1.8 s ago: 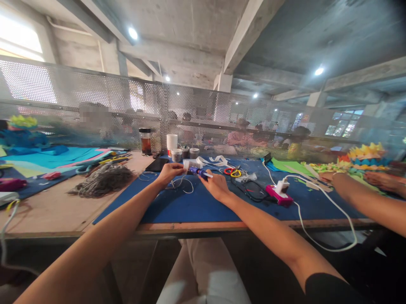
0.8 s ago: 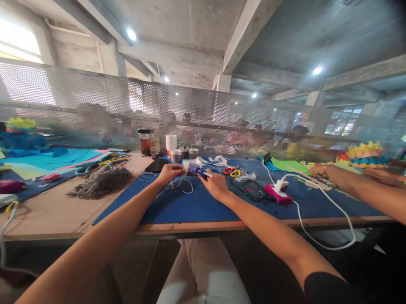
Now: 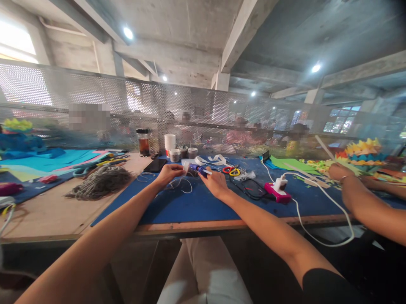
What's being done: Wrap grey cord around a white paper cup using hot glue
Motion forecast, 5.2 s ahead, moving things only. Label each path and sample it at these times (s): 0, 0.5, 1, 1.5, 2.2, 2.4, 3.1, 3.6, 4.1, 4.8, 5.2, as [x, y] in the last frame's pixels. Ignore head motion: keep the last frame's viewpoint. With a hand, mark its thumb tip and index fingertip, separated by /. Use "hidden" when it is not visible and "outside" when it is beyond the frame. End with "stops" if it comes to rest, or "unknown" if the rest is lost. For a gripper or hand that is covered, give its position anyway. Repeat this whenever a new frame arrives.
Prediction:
blue hot glue gun: [200, 170] [200, 171] [201, 170] [200, 171] [212, 176] [212, 183] stops
left hand: [186, 172]/[187, 170] [186, 172]/[187, 170] [187, 173]/[187, 171] [186, 171]/[186, 169] [183, 168]/[183, 167] [183, 168]/[182, 166] [185, 164]/[184, 163] [186, 162]/[186, 163] [189, 165]/[189, 167] stops
right hand: [201, 174]/[206, 173] [200, 175]/[206, 173] [201, 174]/[206, 173] [200, 175]/[204, 172] [215, 181]/[215, 173] [218, 187]/[217, 180] [201, 168]/[201, 164] [195, 162]/[195, 161] stops

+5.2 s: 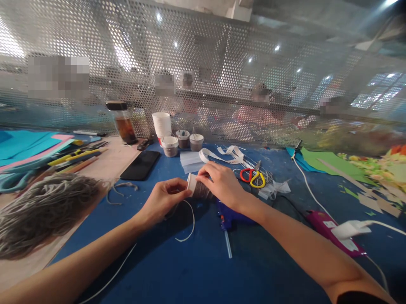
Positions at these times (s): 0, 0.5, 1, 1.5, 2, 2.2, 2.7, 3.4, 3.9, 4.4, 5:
white paper cup wrapped with grey cord: [198, 187] [199, 188] [200, 190] [201, 193] [201, 192] [202, 192] [201, 192] [203, 193] [199, 183] [205, 188] [211, 187]
left hand: [193, 192]/[192, 192] [193, 194]/[192, 193] [193, 196]/[192, 195] [194, 197]/[195, 197] [195, 197]/[194, 196] [194, 197]/[194, 196] [194, 196]/[194, 195] [195, 198]/[195, 197] [189, 194]/[193, 187] [194, 191]/[195, 189] [198, 191]/[199, 187]
right hand: [199, 177]/[202, 178] [200, 176]/[201, 177] [200, 175]/[203, 177] [201, 176]/[204, 178] [203, 172]/[204, 175] [203, 172]/[205, 175] [204, 171]/[205, 175] [204, 170]/[204, 176] [202, 195]/[199, 165] [208, 199]/[205, 175] [211, 199]/[216, 173]

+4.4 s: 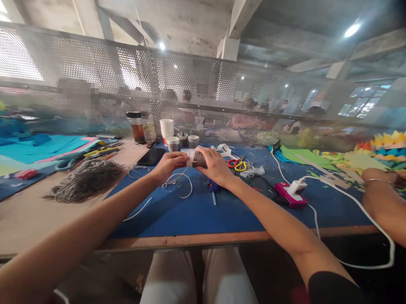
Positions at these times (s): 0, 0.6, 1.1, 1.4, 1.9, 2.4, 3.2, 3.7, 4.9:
blue hot glue gun: [214, 185] [214, 185] [214, 185] [214, 185] [214, 184] [219, 169] [207, 161] [205, 165] [205, 166]
right hand: [199, 167]/[196, 149] [201, 167]/[203, 149] [203, 165]/[204, 149] [221, 177]/[222, 177] [223, 188]/[219, 181] [223, 176]/[221, 170] [206, 169]/[207, 165] [202, 171]/[207, 167] [202, 172]/[208, 168]

